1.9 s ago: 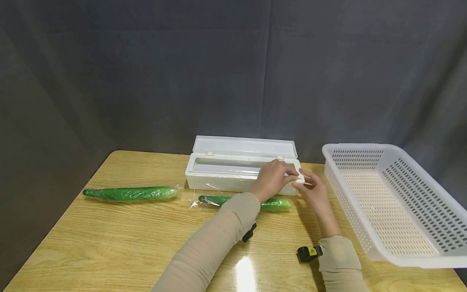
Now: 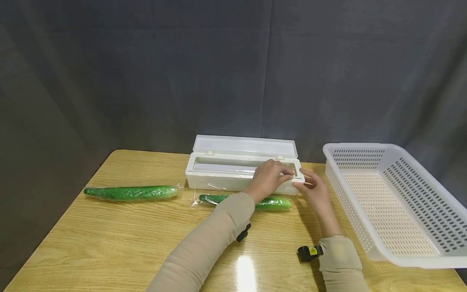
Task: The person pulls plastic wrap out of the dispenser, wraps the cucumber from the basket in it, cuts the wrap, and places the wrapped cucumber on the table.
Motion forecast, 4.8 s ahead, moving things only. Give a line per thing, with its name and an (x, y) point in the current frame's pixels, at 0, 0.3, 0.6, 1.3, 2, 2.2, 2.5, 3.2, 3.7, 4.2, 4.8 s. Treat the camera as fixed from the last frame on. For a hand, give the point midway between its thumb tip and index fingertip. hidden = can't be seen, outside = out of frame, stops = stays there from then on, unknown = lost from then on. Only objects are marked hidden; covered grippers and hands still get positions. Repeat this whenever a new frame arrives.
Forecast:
left hand: (290, 175) (289, 175) (286, 175) (278, 174) (268, 173) (266, 173) (263, 173) (255, 172) (252, 172) (250, 172) (248, 172)

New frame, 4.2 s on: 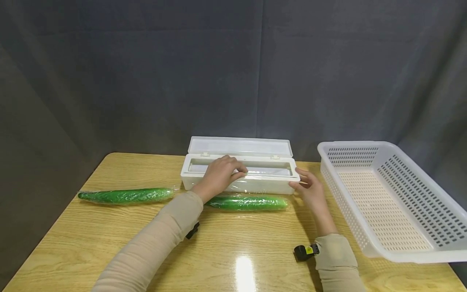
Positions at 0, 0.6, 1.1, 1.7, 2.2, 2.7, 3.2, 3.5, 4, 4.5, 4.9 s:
left hand: (246, 172) (244, 172) (242, 172) (222, 172) (219, 171) (212, 172) (209, 172) (199, 172) stops

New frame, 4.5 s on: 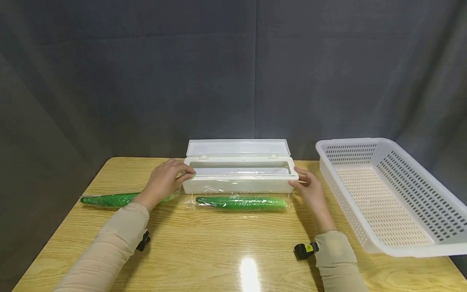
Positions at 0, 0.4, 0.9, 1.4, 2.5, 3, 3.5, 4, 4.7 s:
left hand: (196, 174) (195, 174) (190, 174) (188, 171) (206, 193) (211, 195) (211, 194) (210, 190) (207, 180)

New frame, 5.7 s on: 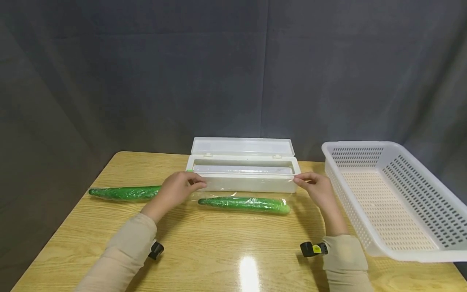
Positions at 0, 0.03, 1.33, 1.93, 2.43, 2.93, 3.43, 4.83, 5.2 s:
green cucumber: (244, 204) (244, 204) (242, 196) (243, 196) (247, 213) (246, 234) (245, 246) (247, 241) (246, 241)
clear plastic wrap sheet: (246, 191) (246, 191) (243, 187) (245, 186) (247, 197) (247, 213) (244, 227) (247, 232) (246, 232)
left hand: (210, 182) (209, 183) (197, 184) (200, 180) (196, 183) (195, 197) (190, 244) (204, 229) (219, 233)
right hand: (293, 177) (293, 176) (292, 176) (295, 171) (300, 173) (303, 186) (307, 229) (293, 235) (277, 236)

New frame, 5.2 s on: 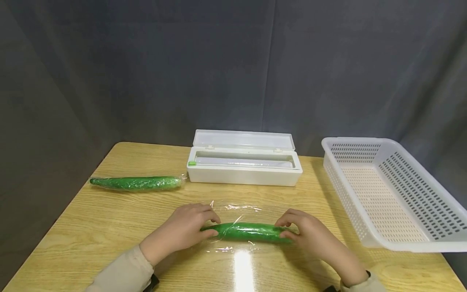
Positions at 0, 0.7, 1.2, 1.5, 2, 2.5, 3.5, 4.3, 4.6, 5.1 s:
green cucumber: (247, 232) (248, 232) (249, 231) (249, 227) (250, 208) (254, 198) (247, 207) (246, 211) (245, 216) (246, 224)
clear plastic wrap sheet: (246, 224) (247, 224) (247, 221) (249, 222) (250, 212) (254, 202) (244, 215) (244, 218) (244, 219) (246, 224)
left hand: (220, 224) (221, 226) (221, 227) (220, 220) (218, 203) (219, 195) (220, 204) (216, 204) (214, 211) (215, 220)
right hand: (277, 228) (277, 229) (277, 231) (278, 228) (282, 208) (289, 193) (272, 204) (276, 204) (279, 211) (279, 223)

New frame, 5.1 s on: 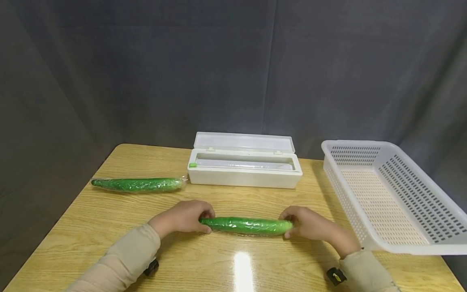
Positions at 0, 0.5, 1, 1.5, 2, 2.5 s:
green cucumber: (246, 225) (246, 228) (237, 219) (212, 210) (191, 202) (170, 198)
clear plastic wrap sheet: (246, 226) (246, 228) (237, 219) (212, 210) (191, 202) (170, 198)
left hand: (215, 221) (214, 225) (207, 217) (188, 206) (164, 197) (139, 189)
right hand: (279, 225) (279, 226) (271, 218) (253, 205) (234, 197) (217, 194)

